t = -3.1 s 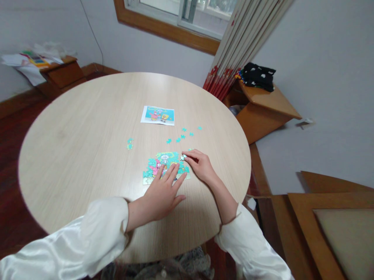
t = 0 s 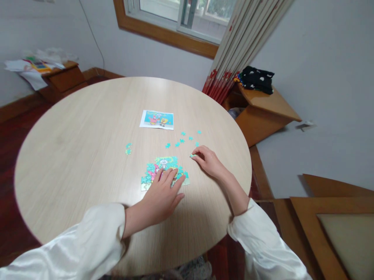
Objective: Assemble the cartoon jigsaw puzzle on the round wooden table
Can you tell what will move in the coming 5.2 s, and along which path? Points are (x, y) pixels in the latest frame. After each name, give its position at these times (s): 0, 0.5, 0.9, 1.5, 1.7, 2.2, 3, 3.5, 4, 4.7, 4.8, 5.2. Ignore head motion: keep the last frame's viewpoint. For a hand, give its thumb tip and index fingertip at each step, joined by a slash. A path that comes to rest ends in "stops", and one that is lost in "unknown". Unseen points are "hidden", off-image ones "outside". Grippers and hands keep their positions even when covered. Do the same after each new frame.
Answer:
turquoise and yellow puzzle piece: (193, 156) (167, 156) (151, 154) (152, 159) stops
turquoise and yellow puzzle piece: (129, 145) (129, 145) (129, 145) (129, 145) (129, 145) (129, 145) (129, 145) (129, 145) (129, 145) (129, 147) (130, 147) (142, 155)
left hand: (182, 193)/(183, 177) (154, 153)/(155, 157) (150, 157)/(150, 152) (151, 160)/(151, 162) (150, 160)/(151, 163) (149, 161)/(150, 163) (146, 155)/(148, 157) (141, 151)/(141, 153) (125, 144)/(125, 143) (131, 146)/(130, 147) (131, 146)/(130, 146) (145, 151)/(144, 152)
right hand: (193, 156)/(192, 156) (168, 157)/(164, 157) (151, 155)/(147, 151) (154, 157)/(150, 158) (155, 158)/(150, 159) (155, 158)/(150, 159) (156, 151)/(155, 150) (158, 148)/(158, 147) (169, 140)/(169, 140) (167, 142)/(167, 141) stops

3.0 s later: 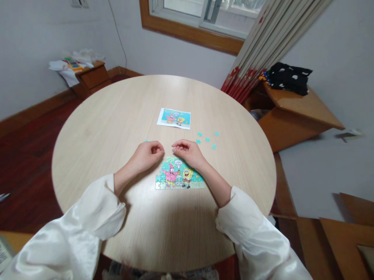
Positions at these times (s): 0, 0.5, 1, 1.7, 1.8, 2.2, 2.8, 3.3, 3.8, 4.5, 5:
turquoise and yellow puzzle piece: (146, 142) (146, 142) (146, 142) (146, 143) (147, 143) (159, 153) (161, 156) (141, 153) hidden hidden hidden
turquoise and yellow puzzle piece: (146, 149) (146, 149) (146, 149) (146, 149) (146, 149) (146, 149) (146, 149) (146, 149) (145, 148) (161, 151) (164, 159)
left hand: (162, 152)/(163, 155) (157, 148)/(157, 150) (142, 140)/(142, 139) (147, 143)/(146, 143) (147, 143)/(146, 142) (161, 149)/(160, 150) (161, 153)/(163, 155) (142, 150)/(141, 153) (145, 150)/(144, 147) (161, 153)/(163, 152) (165, 158)/(165, 160)
right hand: (171, 150)/(171, 148) (174, 147)/(173, 146) (185, 140)/(185, 139) (183, 141)/(183, 140) (183, 141)/(183, 141) (183, 142)/(182, 141) (181, 143)/(181, 142) (179, 146)/(178, 146) stops

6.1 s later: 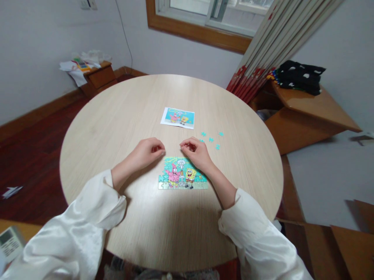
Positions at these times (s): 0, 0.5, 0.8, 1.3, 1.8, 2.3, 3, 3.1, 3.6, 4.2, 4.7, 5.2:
turquoise and yellow puzzle piece: hidden (143, 151) (151, 154) (161, 159) stops
left hand: (162, 151)/(163, 153) (142, 154)/(144, 150) (152, 157)/(152, 154) (162, 162)/(162, 159) (160, 162)/(162, 160) (163, 160)/(164, 157) (160, 157)/(154, 159) (160, 157)/(154, 159) (161, 157)/(155, 159) (160, 149)/(155, 154) (198, 187)/(198, 175) (195, 185)/(197, 176)
right hand: (182, 147)/(180, 148) (182, 147)/(180, 148) (181, 147)/(179, 148) (174, 161)/(169, 162) (173, 161)/(169, 162) (173, 158)/(170, 159) (233, 135)/(227, 135) (232, 136)/(228, 136) (218, 138)/(215, 135) (220, 139)/(217, 138) (219, 139)/(217, 136) (213, 139)/(212, 133)

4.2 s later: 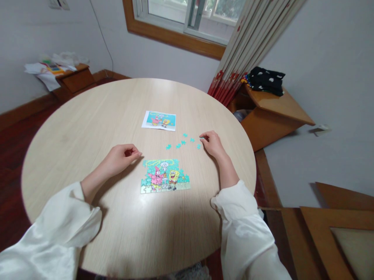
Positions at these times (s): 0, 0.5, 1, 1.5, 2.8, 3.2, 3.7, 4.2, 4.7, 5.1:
turquoise puzzle piece: (202, 138) (202, 138) (196, 137) (187, 148) (200, 145) hidden hidden hidden (198, 146) (198, 146)
left hand: (142, 153)/(137, 158) (181, 187)/(182, 176) (178, 185)/(181, 176) (175, 187)/(178, 175) (173, 185)/(176, 174) stops
right hand: (201, 139)/(199, 138) (200, 139)/(198, 136) (194, 139)/(193, 134) (185, 147)/(182, 143) (199, 148)/(198, 145) (192, 136)/(190, 132) (188, 138)/(182, 135) (184, 144)/(181, 143) (168, 150)/(168, 148) (181, 145)/(179, 143)

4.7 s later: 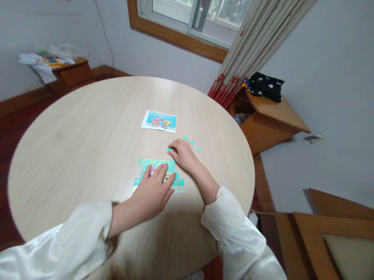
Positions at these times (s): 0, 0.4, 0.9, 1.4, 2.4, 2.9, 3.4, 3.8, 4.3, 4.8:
turquoise puzzle piece: (178, 148) (178, 148) (178, 151) (181, 160) (181, 168) (181, 167) (156, 160) (140, 162) (137, 169) (138, 173)
left hand: (171, 187)/(174, 174) (171, 187)/(173, 175) (171, 187)/(174, 174) (172, 188)/(176, 176) (172, 189)/(176, 177) (172, 189)/(176, 178) (156, 161)/(155, 166) (140, 161)/(138, 164) (135, 167)/(131, 171) (137, 174)/(134, 177)
right hand: (167, 152)/(167, 150) (180, 148)/(178, 144) (179, 151)/(180, 150) (180, 157)/(179, 159) (181, 166)/(180, 168) (180, 163)/(177, 165) (154, 159)/(160, 159) (151, 162)/(152, 162) (154, 165)/(150, 165) (154, 166)/(150, 166)

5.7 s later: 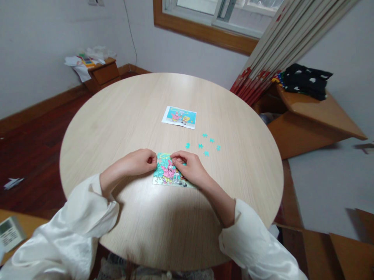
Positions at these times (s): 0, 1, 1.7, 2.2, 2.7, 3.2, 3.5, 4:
turquoise puzzle piece: (212, 141) (212, 141) (212, 141) (210, 138) (164, 154) (160, 156) (159, 160) (160, 161)
left hand: (155, 166)/(151, 169) (158, 168)/(147, 167) (162, 162)/(147, 163) (158, 148)/(154, 155) (166, 154)/(161, 152) (160, 157)/(158, 157) (160, 161)/(159, 164) (159, 159)/(160, 162)
right hand: (173, 160)/(168, 160) (226, 141)/(222, 140) (210, 143)/(209, 141) (210, 137)/(206, 140) (167, 156)/(161, 157) (170, 154)/(164, 154) stops

